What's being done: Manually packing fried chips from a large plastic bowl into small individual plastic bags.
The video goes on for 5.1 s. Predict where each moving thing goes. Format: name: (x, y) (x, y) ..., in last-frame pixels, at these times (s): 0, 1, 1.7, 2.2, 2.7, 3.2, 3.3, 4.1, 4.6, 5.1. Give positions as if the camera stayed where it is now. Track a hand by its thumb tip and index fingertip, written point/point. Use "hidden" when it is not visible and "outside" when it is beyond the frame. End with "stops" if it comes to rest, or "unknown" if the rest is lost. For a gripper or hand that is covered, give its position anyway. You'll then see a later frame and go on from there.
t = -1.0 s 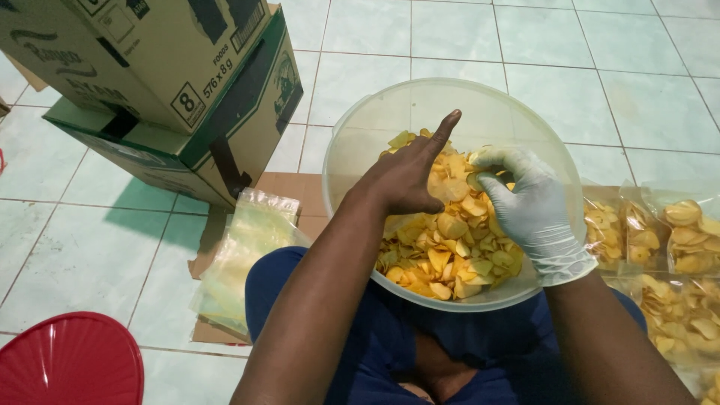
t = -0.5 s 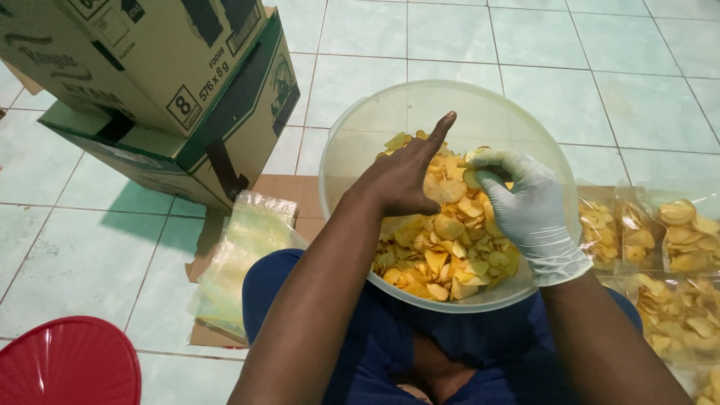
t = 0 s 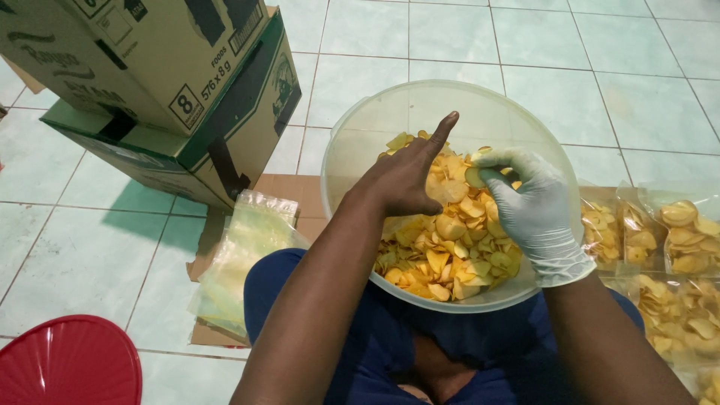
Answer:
clear plastic bag of chips: (443, 182) (443, 181) (442, 181) (427, 185) (449, 164) (453, 160) (450, 162) (436, 170) (436, 173) (430, 172)
left hand: (433, 207)/(450, 114) (433, 206)/(449, 113) (435, 207)/(450, 114) (436, 159)/(420, 89) (411, 143)/(415, 139) (426, 154)/(419, 157) (420, 151)/(416, 157) (415, 152)/(399, 107) (460, 195)/(425, 81) (441, 193)/(429, 105)
right hand: (477, 167)/(477, 161) (477, 167)/(481, 161) (464, 184)/(458, 174) (484, 169)/(480, 167) (492, 160)/(497, 152) (498, 153)/(496, 157) (496, 154)/(492, 158) (469, 184)/(464, 184) (455, 209)/(443, 215) (458, 203)/(452, 188)

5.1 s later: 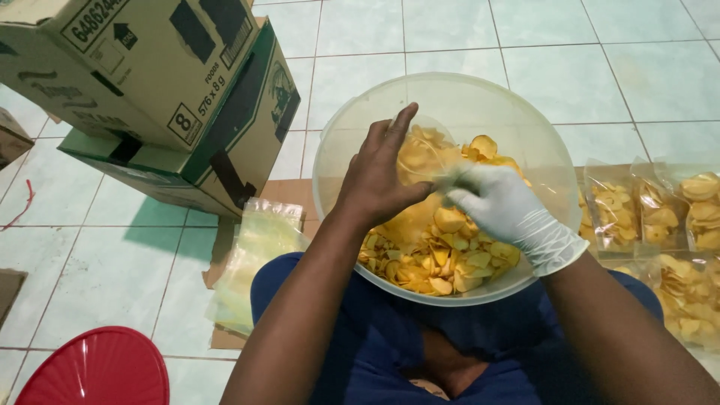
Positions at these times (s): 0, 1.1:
left hand: (431, 189)/(411, 102) (430, 188)/(411, 85)
right hand: (448, 197)/(443, 182) (479, 164)/(475, 136)

